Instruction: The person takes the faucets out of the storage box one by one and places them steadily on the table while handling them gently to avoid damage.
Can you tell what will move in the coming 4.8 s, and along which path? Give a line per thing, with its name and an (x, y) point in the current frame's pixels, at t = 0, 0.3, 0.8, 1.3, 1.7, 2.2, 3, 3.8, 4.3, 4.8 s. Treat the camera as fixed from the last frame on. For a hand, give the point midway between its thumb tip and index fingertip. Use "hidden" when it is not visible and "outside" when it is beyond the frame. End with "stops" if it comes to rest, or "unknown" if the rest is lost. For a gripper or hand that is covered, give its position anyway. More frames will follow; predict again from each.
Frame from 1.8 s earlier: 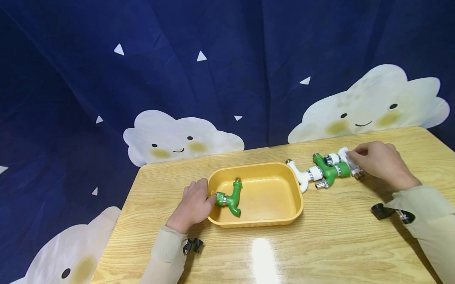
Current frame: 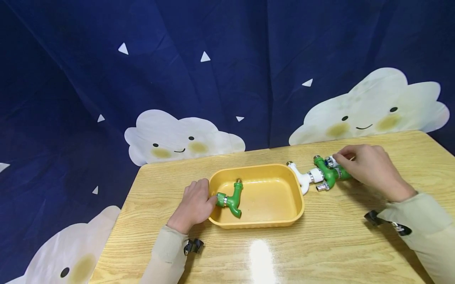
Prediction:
right hand: (337, 156) (332, 159) (326, 163) (321, 166) (317, 168) (306, 173) (284, 182) (266, 192) (255, 198) (244, 204)

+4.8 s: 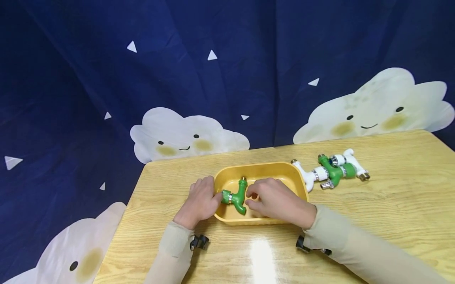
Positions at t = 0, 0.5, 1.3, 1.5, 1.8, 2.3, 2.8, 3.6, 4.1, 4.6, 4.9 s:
green faucet: (238, 198) (237, 198) (237, 198) (238, 197) (244, 199) (250, 200) (250, 200) (254, 198) (261, 199) stops
right hand: (249, 202) (243, 207) (244, 209) (247, 208) (257, 207) (259, 209) (256, 208) (263, 202) (273, 201) (276, 203) (278, 203)

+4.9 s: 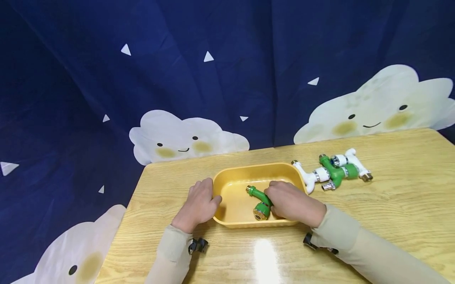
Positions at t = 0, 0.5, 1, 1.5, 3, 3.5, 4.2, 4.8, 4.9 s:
green faucet: (264, 200) (265, 201) (266, 199) (266, 199) (269, 194) (270, 192) (272, 190) stops
right hand: (278, 205) (278, 205) (278, 203) (277, 203) (276, 200) (277, 198) (278, 194) (277, 190) (277, 189)

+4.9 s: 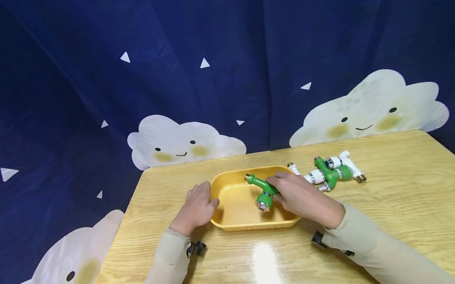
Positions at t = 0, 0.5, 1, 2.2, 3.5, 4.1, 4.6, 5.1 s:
green faucet: (267, 190) (271, 189) (274, 189) (280, 186) (289, 177) (296, 173) (301, 169) (307, 166)
right hand: (273, 191) (275, 188) (279, 187) (284, 185) (294, 176) (301, 172) (308, 168) (310, 166)

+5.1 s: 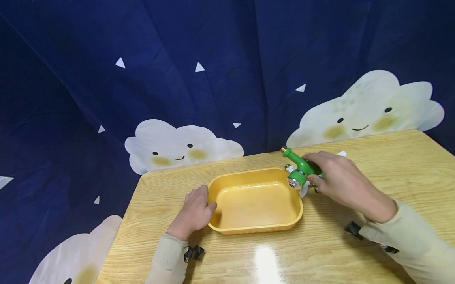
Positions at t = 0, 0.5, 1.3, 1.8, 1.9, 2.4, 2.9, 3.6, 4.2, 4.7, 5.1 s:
green faucet: (303, 167) (307, 164) (316, 163) (321, 160) (322, 160) (327, 161) (331, 160) (333, 159) (337, 162) (342, 164) (346, 164)
right hand: (306, 167) (311, 164) (319, 166) (325, 163) (326, 163) (331, 161) (335, 161) (339, 159) (343, 164) (348, 165) (352, 165)

